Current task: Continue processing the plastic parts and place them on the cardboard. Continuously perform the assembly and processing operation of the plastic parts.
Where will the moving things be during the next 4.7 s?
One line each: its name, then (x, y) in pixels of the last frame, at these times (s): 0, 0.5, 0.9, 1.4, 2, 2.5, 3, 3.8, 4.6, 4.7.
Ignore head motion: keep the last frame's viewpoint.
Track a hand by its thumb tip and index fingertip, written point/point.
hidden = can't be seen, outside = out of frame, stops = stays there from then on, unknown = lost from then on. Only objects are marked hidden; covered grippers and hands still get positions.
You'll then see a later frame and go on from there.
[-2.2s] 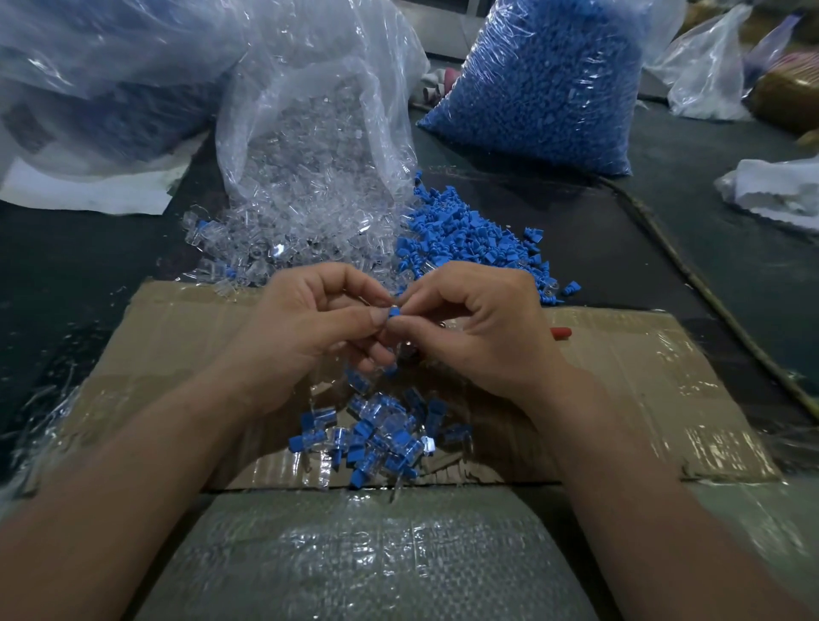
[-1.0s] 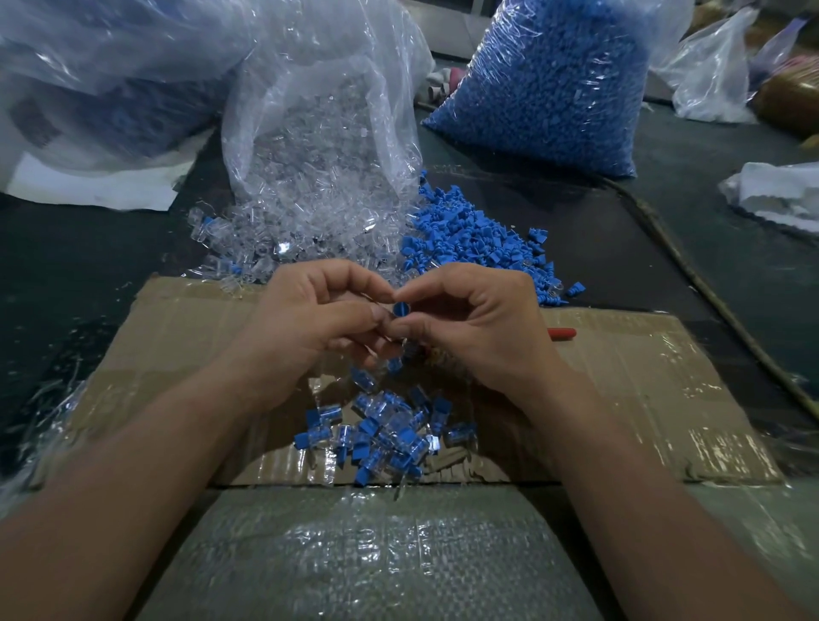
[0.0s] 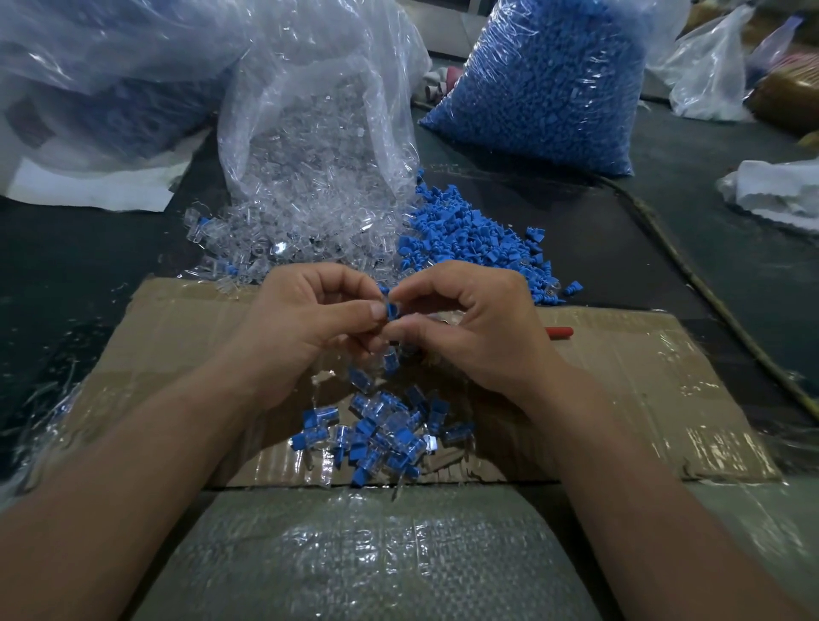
pliers with wrapped handles: hidden (451, 348) (453, 331) (463, 267) (423, 292) (416, 293) (447, 325) (445, 341) (458, 349) (458, 349)
blue-capped clear plastic part: (390, 310) (360, 279) (357, 275) (360, 266) (359, 264) (351, 260) (379, 286) hidden hidden hidden
left hand: (384, 318)/(385, 309) (356, 293)/(359, 284) (351, 288)/(353, 278) (354, 277)/(356, 268) (358, 273)/(358, 260) (361, 267)/(353, 261) (365, 293)/(372, 289) (298, 269)/(301, 237) (284, 255)/(291, 248) (298, 254)/(308, 254)
right hand: (380, 326)/(381, 293) (466, 403)/(457, 328) (467, 353)/(461, 337) (463, 303)/(467, 286) (423, 327)/(428, 298) (415, 324)/(419, 311) (448, 361)/(445, 325) (434, 386)/(439, 307) (466, 282)/(481, 290) (504, 254)/(514, 269)

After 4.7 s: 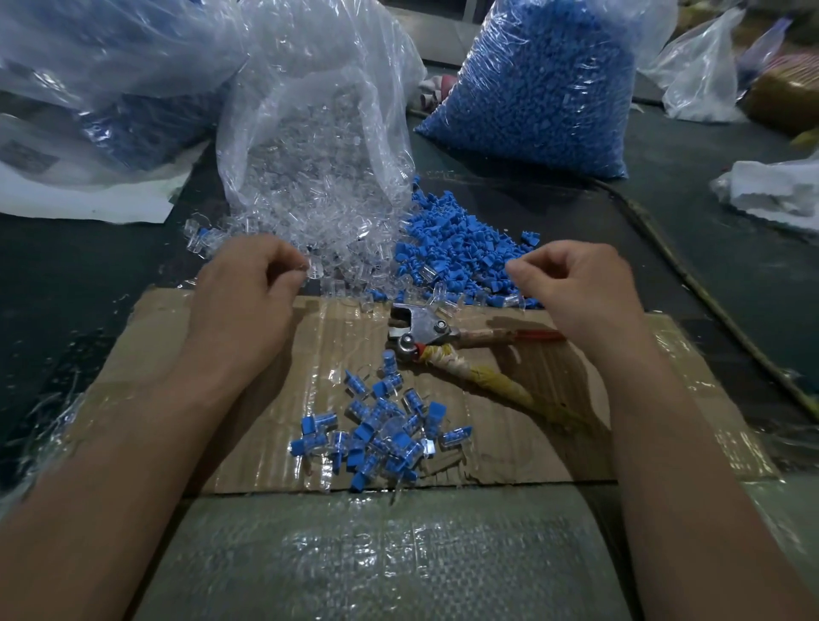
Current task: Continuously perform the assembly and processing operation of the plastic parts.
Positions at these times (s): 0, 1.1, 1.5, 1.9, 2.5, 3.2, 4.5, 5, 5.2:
clear plastic shell: (311, 269) (356, 292) (368, 295) (381, 302) (385, 307) (389, 312) (380, 313) (384, 316) (386, 316)
small blue plastic plug: hidden hidden (395, 294) (385, 298) (389, 307) (391, 312) (383, 313) (387, 316) (389, 316)
left hand: (296, 263)/(307, 263) (349, 294)/(353, 287) (362, 296)/(363, 286) (384, 307)/(386, 293) (380, 313)/(387, 301) (380, 320)/(391, 311) (380, 322)/(385, 309) (384, 328)/(386, 312) (386, 329)/(387, 314)
right hand: (499, 259)/(509, 274) (501, 263)/(507, 270) (393, 299)/(402, 300) (379, 301)/(385, 298) (383, 317)/(379, 280) (383, 323)/(380, 295) (386, 322)/(376, 287) (390, 324)/(380, 294) (391, 322)/(380, 295)

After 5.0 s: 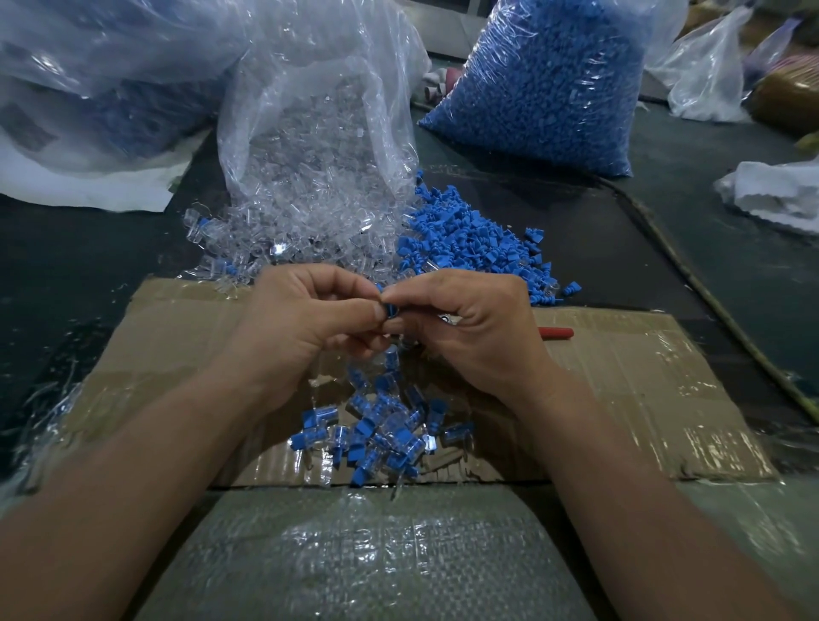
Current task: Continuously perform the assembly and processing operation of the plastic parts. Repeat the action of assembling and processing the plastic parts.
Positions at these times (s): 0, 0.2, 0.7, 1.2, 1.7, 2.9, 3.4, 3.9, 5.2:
pliers with wrapped handles: (457, 351) (457, 351) (457, 351) (455, 349) (453, 325) (428, 301) (424, 304) (425, 301) (462, 347)
clear plastic shell: (386, 310) (389, 310) (378, 297) (371, 290) (368, 286) (363, 269) (359, 274) (359, 270) hidden
small blue plastic plug: (389, 310) (391, 310) (380, 300) (372, 291) (370, 287) (360, 272) (356, 277) (356, 273) hidden
left hand: (387, 323)/(388, 306) (388, 323)/(390, 308) (376, 313)/(377, 306) (366, 300)/(373, 289) (363, 299)/(362, 287) (358, 279)/(360, 270) (352, 285)/(353, 276) (354, 280)/(356, 272) (279, 278)/(273, 249)
right hand: (392, 319)/(382, 287) (393, 316)/(382, 288) (439, 299)/(447, 281) (460, 387)/(456, 327) (485, 347)/(468, 335) (419, 331)/(428, 312) (421, 331)/(426, 316) (420, 331)/(422, 303) (464, 301)/(476, 297)

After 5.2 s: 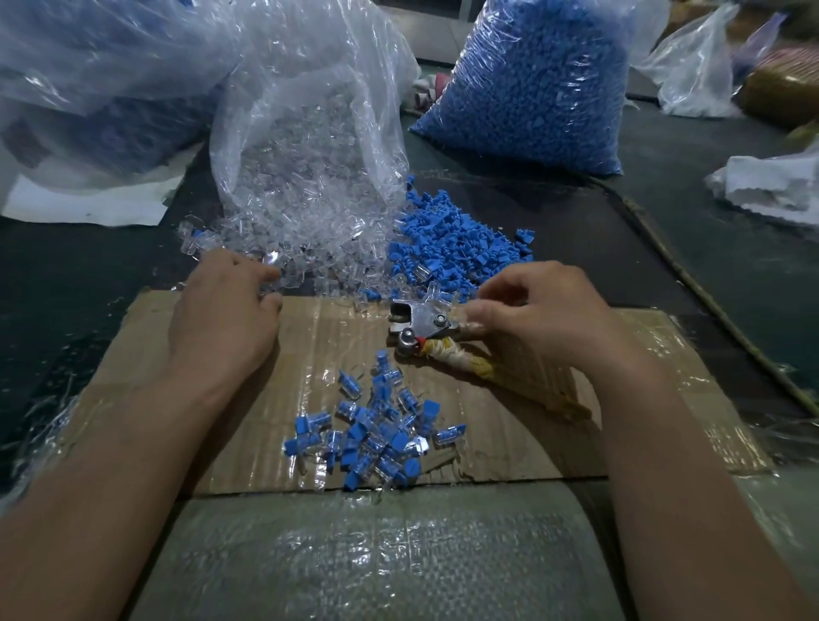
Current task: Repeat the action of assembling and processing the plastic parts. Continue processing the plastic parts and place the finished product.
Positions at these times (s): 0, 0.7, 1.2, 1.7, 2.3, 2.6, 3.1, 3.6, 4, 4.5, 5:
pliers with wrapped handles: (456, 351) (456, 351) (456, 351) (456, 351) hidden hidden hidden hidden hidden (450, 347) (448, 322)
clear plastic shell: hidden (309, 279) (341, 291) (360, 299) (370, 306) (374, 308) (377, 310) (382, 316) (377, 309) (359, 292) (356, 289)
small blue plastic plug: hidden hidden hidden (441, 266) (375, 303) (377, 307) (381, 310) (385, 316) (377, 311) (361, 293) (357, 291)
left hand: (274, 286)/(267, 258) (313, 274)/(304, 284) (337, 297)/(342, 281) (352, 308)/(352, 304) (372, 312)/(377, 296) (373, 314)/(375, 301) (369, 316)/(376, 307) (375, 324)/(379, 313) (371, 319)/(375, 313) (356, 301)/(352, 292) (350, 300)/(350, 290)
right hand: (455, 304)/(467, 299) (513, 275)/(509, 274) (494, 286)/(499, 285) (434, 275)/(440, 265) (362, 313)/(372, 301) (361, 318)/(372, 303) (371, 324)/(371, 293) (379, 324)/(374, 296) (374, 321)/(380, 287) (455, 394)/(454, 318) (475, 341)/(460, 325)

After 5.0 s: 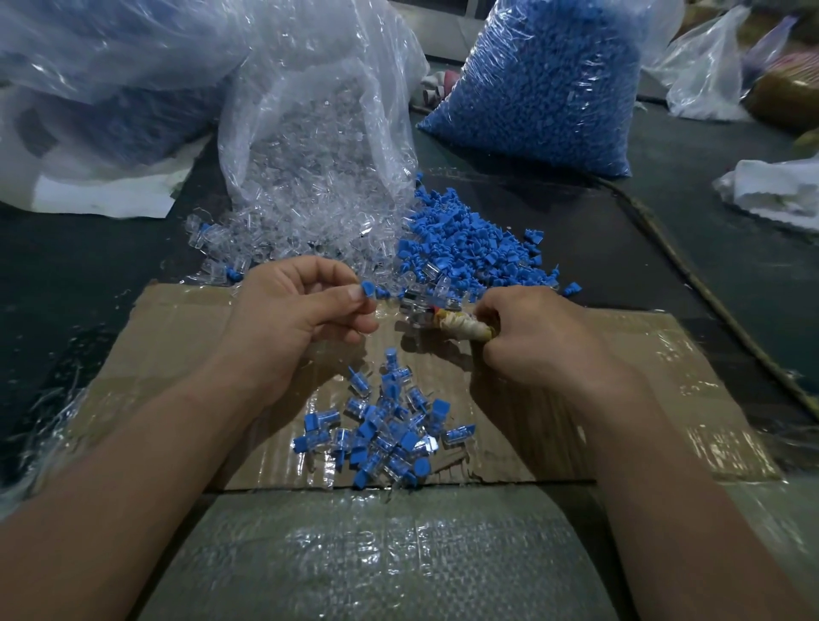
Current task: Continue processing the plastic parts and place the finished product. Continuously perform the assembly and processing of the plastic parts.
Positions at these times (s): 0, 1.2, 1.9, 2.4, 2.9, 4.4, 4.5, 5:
pliers with wrapped handles: (456, 321) (429, 304) (426, 305) (450, 328) (449, 343) (463, 349) stops
clear plastic shell: (367, 287) (364, 274) (361, 274) (388, 293) hidden hidden hidden hidden
small blue plastic plug: (367, 289) (361, 277) (359, 278) (388, 299) hidden hidden hidden hidden
clear plastic shell: hidden hidden hidden hidden hidden (337, 294) (335, 293) (356, 289)
left hand: (361, 297)/(360, 288) (360, 283)/(362, 276) (354, 284)/(358, 278) (380, 301)/(384, 294) (405, 339)/(401, 340) (340, 301)/(348, 272) (332, 297)/(343, 266) (346, 292)/(348, 286)
right hand: (483, 341)/(469, 325) (422, 327)/(425, 312) (421, 329)/(431, 318) (439, 368)/(444, 317) (439, 386)/(443, 311) (521, 266)/(524, 270) (526, 272)/(523, 269) (517, 284)/(512, 285)

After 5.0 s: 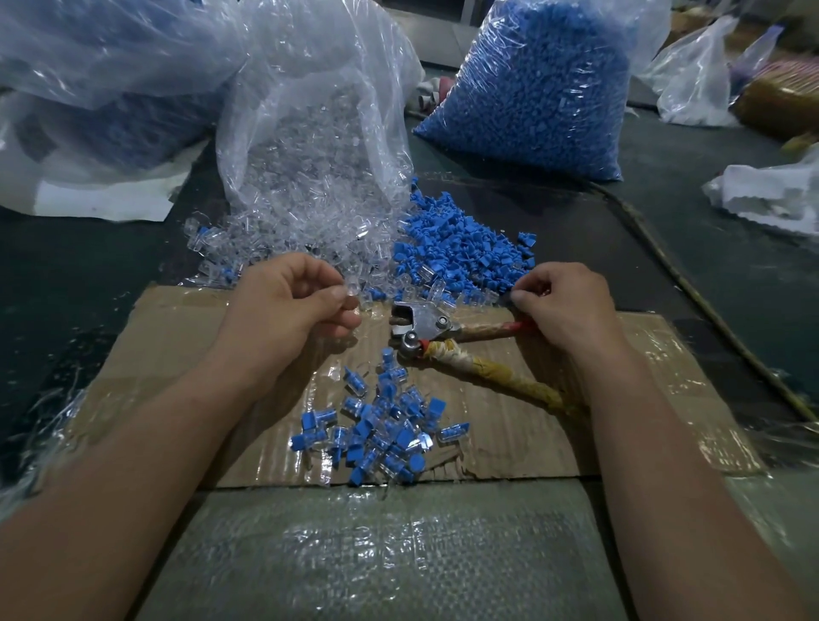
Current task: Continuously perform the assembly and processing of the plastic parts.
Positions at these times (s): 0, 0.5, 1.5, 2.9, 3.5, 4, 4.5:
clear plastic shell: (352, 291) (364, 294) (375, 302) (382, 312) (386, 314) (384, 320) (380, 302)
small blue plastic plug: hidden (448, 274) (381, 298) (386, 312) (389, 313) (386, 320) (381, 305)
left hand: (342, 294)/(344, 288) (358, 298)/(356, 292) (378, 308)/(374, 299) (381, 320)/(382, 314) (375, 319)/(388, 315) (383, 325)/(388, 318) (376, 312)/(379, 309)
right hand: (510, 285)/(505, 286) (444, 274)/(446, 260) (375, 307)/(381, 299) (378, 324)/(374, 289) (385, 319)/(382, 290) (382, 326)/(380, 295) (511, 267)/(509, 253)

